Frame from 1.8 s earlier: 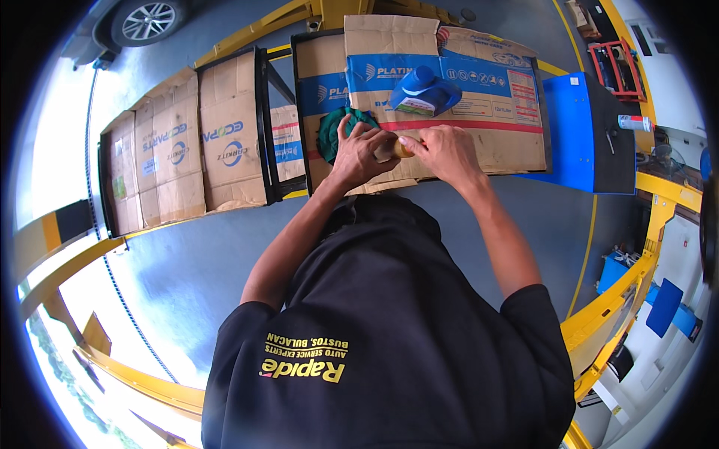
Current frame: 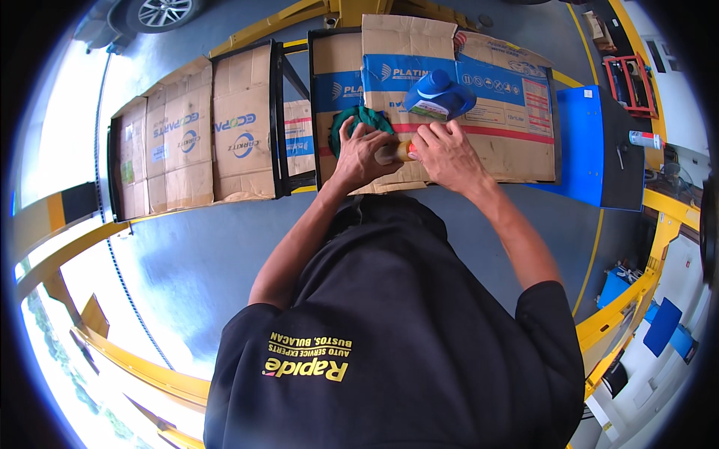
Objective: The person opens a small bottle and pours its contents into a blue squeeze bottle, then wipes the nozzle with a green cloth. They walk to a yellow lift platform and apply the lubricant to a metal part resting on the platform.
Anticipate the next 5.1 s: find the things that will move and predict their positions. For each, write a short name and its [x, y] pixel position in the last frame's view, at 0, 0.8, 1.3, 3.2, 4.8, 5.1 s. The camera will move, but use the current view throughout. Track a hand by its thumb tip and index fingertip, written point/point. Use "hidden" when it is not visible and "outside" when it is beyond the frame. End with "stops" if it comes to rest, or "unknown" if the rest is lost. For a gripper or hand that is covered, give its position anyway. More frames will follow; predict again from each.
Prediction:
oil squeeze bottle with red nozzle: [399, 152] [329, 122] [343, 120] [386, 147] [381, 136] [385, 110]
green and blue cloth: [355, 121] [361, 136] [384, 132] [415, 126] [402, 90] [411, 108]
left hand: [398, 166]/[395, 142] [338, 133]/[331, 116] [353, 137]/[348, 110] [392, 176]/[383, 129] [389, 164]/[390, 130] [394, 154]/[392, 110]
right hand: [413, 153]/[420, 141] [373, 131]/[386, 127] [390, 94]/[380, 97] [396, 113]/[370, 85] [424, 91]/[392, 81] [374, 126]/[398, 70]

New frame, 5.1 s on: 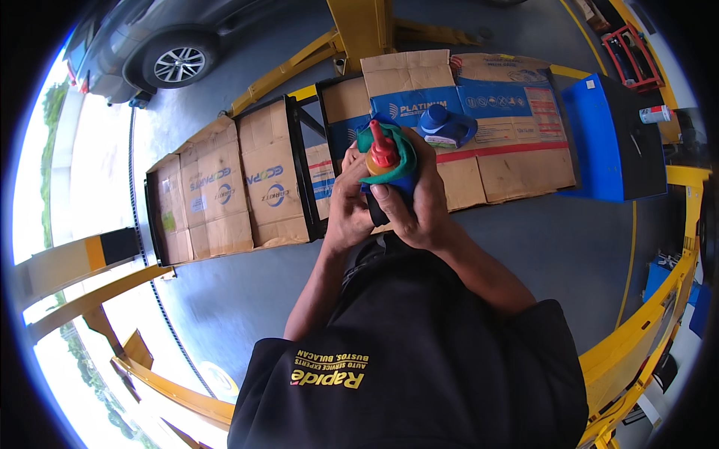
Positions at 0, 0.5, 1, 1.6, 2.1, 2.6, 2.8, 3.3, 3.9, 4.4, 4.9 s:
oil squeeze bottle with red nozzle: [384, 164] [392, 166] [396, 188] [393, 165] [400, 170] [392, 155] [401, 157] [386, 143] [397, 147] [397, 156] [410, 175]
green and blue cloth: [400, 163] [429, 149] [394, 143] [420, 167] [449, 124] [413, 160] [411, 116] [402, 144] [430, 153] [438, 132] [409, 126]
left hand: [400, 200]/[394, 159] [403, 202]/[390, 158] [405, 220]/[396, 187] [404, 201]/[399, 160] [406, 200]/[405, 159] [406, 175]/[377, 146] [409, 177]/[381, 150] [397, 178]/[368, 149] [418, 171]/[383, 154] [417, 184]/[392, 157] [423, 208]/[402, 166]
right hand: [373, 182]/[385, 128] [442, 152]/[400, 112] [405, 146]/[386, 126] [413, 185]/[398, 150] [493, 118]/[448, 95] [416, 154]/[406, 122] [438, 123]/[419, 109] [395, 156]/[386, 116] [464, 139]/[418, 125] [475, 117]/[433, 113] [425, 124]/[401, 119]

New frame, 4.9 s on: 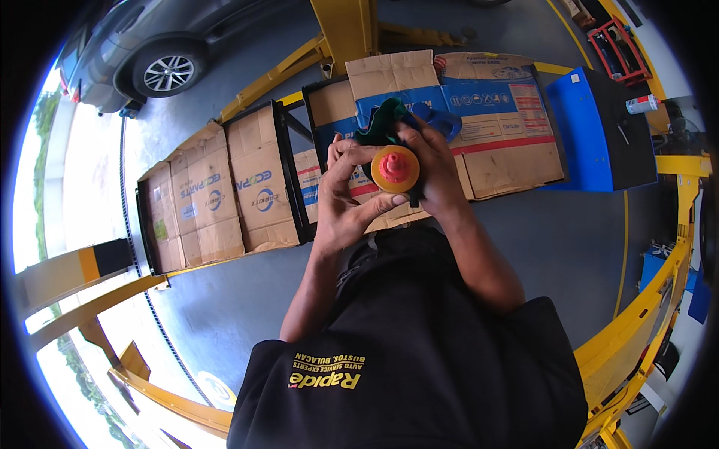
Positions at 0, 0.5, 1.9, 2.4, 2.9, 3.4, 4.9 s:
oil squeeze bottle with red nozzle: [395, 171] [379, 144] [388, 180] [373, 180] [365, 198] [374, 236] [369, 314]
green and blue cloth: [393, 123] [418, 162] [430, 133] [400, 139] [384, 197] [388, 230] [365, 305]
blue motor oil bottle: [440, 123] [440, 123] [440, 123] [440, 123] [440, 123] [440, 123] [397, 216]
left hand: [409, 203]/[387, 162] [406, 176]/[368, 127] [407, 207]/[397, 159] [390, 206]/[379, 155] [315, 189]/[320, 120] [336, 250]/[378, 193] [368, 297]/[362, 309]
right hand: [409, 120]/[385, 117] [426, 151]/[408, 132] [461, 116]/[424, 104] [421, 130]/[393, 120] [345, 228]/[354, 171] [362, 258]/[353, 202] [414, 204]/[418, 198]

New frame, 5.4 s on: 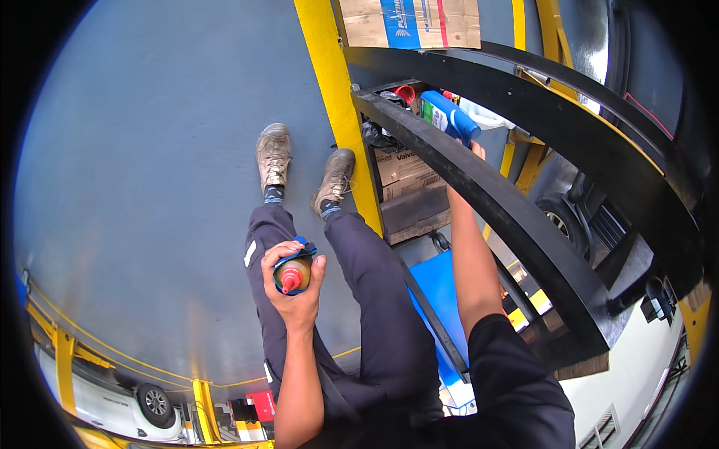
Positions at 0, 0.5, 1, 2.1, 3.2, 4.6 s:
oil squeeze bottle with red nozzle: [293, 276] [294, 272] [299, 273] hidden hidden outside
green and blue cloth: [301, 251] [304, 244] [318, 261] hidden hidden outside
blue motor oil bottle: [449, 118] [441, 112] [433, 108] stops
left hand: [324, 258]/[292, 251] [327, 257]/[295, 246] [339, 276]/[305, 253] unknown
right hand: [458, 141]/[468, 140] [450, 126]/[461, 125] [430, 154]/[444, 149] unknown

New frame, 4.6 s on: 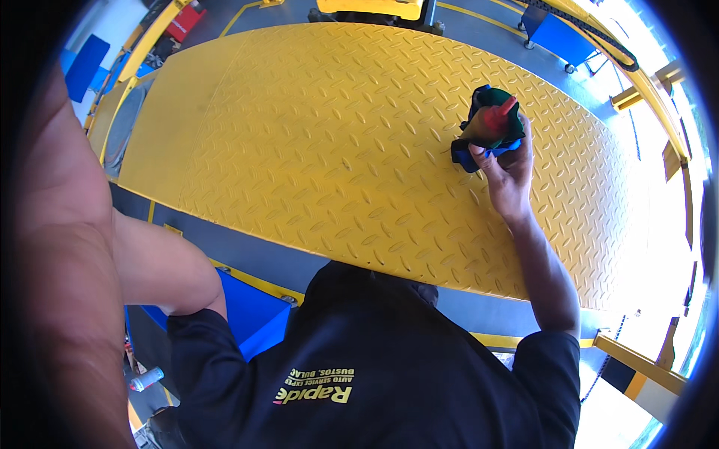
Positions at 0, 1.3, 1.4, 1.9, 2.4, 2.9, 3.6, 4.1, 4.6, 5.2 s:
oil squeeze bottle with red nozzle: [485, 126] [403, 112] [413, 114] [400, 100] [405, 123] [401, 120] [416, 108] [379, 73] [390, 56] [404, 75]
green and blue cloth: [490, 140] [445, 120] [471, 138] [447, 148] [464, 159] [456, 147] [444, 98] [399, 52] [397, 50] [434, 51]
left hand: [95, 83]/[103, 35] [448, 134]/[446, 112] [447, 138]/[442, 116] [433, 113]/[426, 93] [433, 142]/[431, 107] [420, 157]/[417, 108] [402, 101]/[425, 78] [396, 62]/[385, 49] [382, 72]/[393, 37] [420, 81]/[419, 53]
right hand: [471, 144]/[495, 111] [510, 113]/[549, 92] [621, 307]/[633, 306] [394, 355]/[395, 353] [383, 356]/[375, 350] [432, 338]/[420, 331] [495, 169]/[509, 133] [425, 62]/[405, 56] [389, 88]/[418, 50] [443, 62]/[421, 55]

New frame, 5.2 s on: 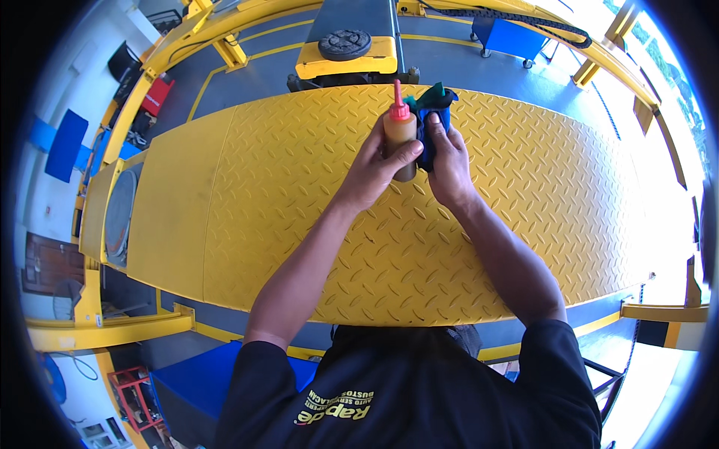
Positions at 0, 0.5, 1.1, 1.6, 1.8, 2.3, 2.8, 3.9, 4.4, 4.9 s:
oil squeeze bottle with red nozzle: [401, 139] [405, 136] [428, 134] [457, 140] [458, 137] [458, 147] [468, 145] [496, 132] [504, 134] [496, 141]
green and blue cloth: [431, 118] [431, 119] [455, 175] [472, 172] stops
round rubber lift pad with threaded stem: [345, 44] [345, 44] [345, 44] [345, 44] [345, 44] [345, 44] [347, 43] [425, 142] [424, 159] [426, 157]
left hand: [419, 144]/[408, 112] [417, 157]/[405, 109] [440, 137]/[432, 88] [472, 148]/[470, 110] [474, 150]/[470, 108] [385, 45]/[353, 16] [355, 67]/[354, 30] [429, 164]/[409, 97] [430, 187]/[416, 117] [432, 182]/[417, 113]
right hand: [433, 116]/[409, 112] [440, 105]/[419, 107] [454, 157]/[466, 130] [481, 156]/[483, 133] [470, 162]/[472, 127] [454, 170]/[462, 133] [461, 160]/[466, 129] [481, 148]/[496, 120] [505, 148]/[506, 120] [499, 154]/[497, 126]

